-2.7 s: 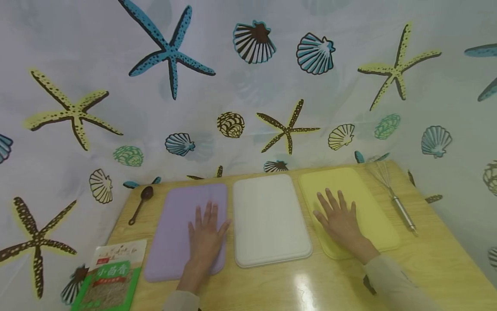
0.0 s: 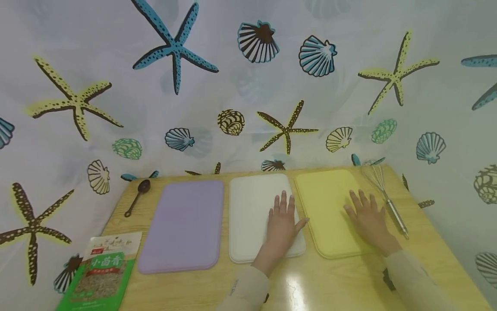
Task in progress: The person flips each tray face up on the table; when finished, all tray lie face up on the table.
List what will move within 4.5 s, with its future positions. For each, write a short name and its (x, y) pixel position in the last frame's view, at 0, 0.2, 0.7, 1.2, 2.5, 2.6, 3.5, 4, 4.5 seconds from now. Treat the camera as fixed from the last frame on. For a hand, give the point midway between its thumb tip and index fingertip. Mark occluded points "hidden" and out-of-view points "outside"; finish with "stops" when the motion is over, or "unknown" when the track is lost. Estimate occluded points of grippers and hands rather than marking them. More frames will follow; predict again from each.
yellow tray: (336, 211) (336, 211) (336, 211) (336, 211) (336, 211) (337, 210) (345, 204) (345, 202) (343, 199)
left hand: (282, 202) (292, 208) (310, 216) (311, 222) (310, 228) stops

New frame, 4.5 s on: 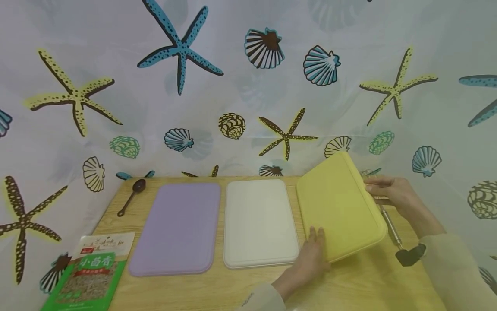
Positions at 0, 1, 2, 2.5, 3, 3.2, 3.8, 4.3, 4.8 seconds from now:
yellow tray: (341, 208) (337, 202) (316, 196) (311, 203) (309, 210) (308, 209) (308, 210) (309, 210) (312, 213)
left hand: (304, 238) (310, 236) (305, 217) (296, 207) (285, 208) (282, 210) (277, 215) (275, 215) (272, 218)
right hand: (340, 181) (328, 173) (293, 174) (284, 177) (274, 182) (271, 183) (280, 187) (316, 211) (317, 219)

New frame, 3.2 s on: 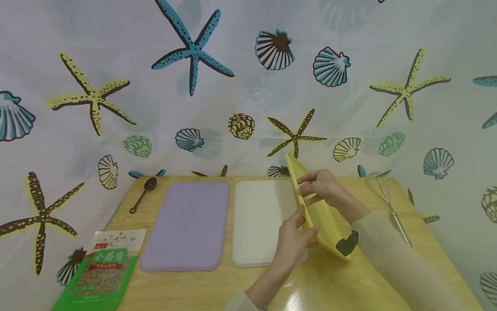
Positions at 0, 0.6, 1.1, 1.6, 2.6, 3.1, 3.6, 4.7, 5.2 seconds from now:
yellow tray: (317, 209) (316, 211) (317, 211) (320, 214) (330, 221) (340, 219) (347, 220) stops
left hand: (291, 209) (286, 214) (283, 215) (281, 218) (285, 234) (286, 237) (296, 235) (303, 233) (296, 230)
right hand: (280, 183) (288, 187) (324, 212) (325, 220) (340, 222) (351, 219) (358, 218) stops

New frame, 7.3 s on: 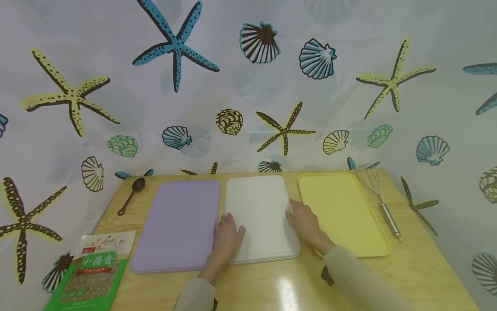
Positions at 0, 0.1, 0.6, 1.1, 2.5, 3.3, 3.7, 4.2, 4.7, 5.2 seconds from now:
white tray: (260, 217) (260, 217) (260, 217) (261, 216) (269, 218) (271, 214) (271, 211) (270, 209) (271, 206) (267, 202)
left hand: (224, 214) (224, 214) (224, 216) (223, 215) (236, 237) (237, 239) (237, 239) (237, 240) (241, 241) (244, 240)
right hand: (271, 201) (269, 202) (266, 207) (269, 204) (279, 199) (279, 190) (278, 185) (276, 180) (271, 175) (260, 169)

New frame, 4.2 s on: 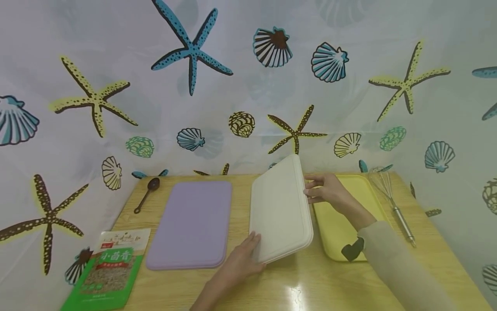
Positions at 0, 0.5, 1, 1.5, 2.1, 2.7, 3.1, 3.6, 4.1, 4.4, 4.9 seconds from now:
white tray: (281, 210) (281, 207) (278, 204) (271, 201) (263, 201) (259, 203) (257, 204) (257, 207) (258, 208) (258, 212) (262, 211)
left hand: (248, 241) (252, 241) (255, 240) (255, 229) (250, 214) (245, 214) (239, 215) (230, 213) (225, 213) (222, 217) (219, 221)
right hand: (287, 182) (282, 177) (271, 170) (260, 169) (249, 169) (243, 170) (260, 195) (265, 209) (266, 215) (270, 214) (278, 211)

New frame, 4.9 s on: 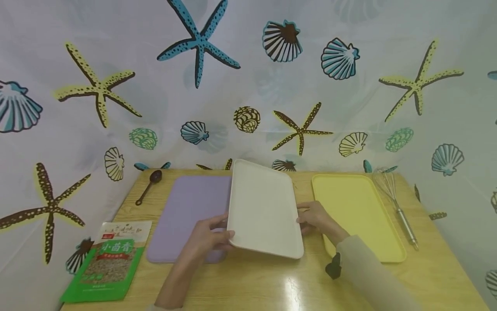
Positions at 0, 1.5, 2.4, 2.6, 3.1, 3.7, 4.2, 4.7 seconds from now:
white tray: (264, 208) (277, 211) stops
left hand: (221, 216) (230, 226) (230, 230) (226, 223) (187, 213) (163, 205) (165, 205) (165, 210)
right hand: (279, 209) (293, 204) (294, 205) (291, 200) (253, 201) (220, 198) (218, 203) (214, 208)

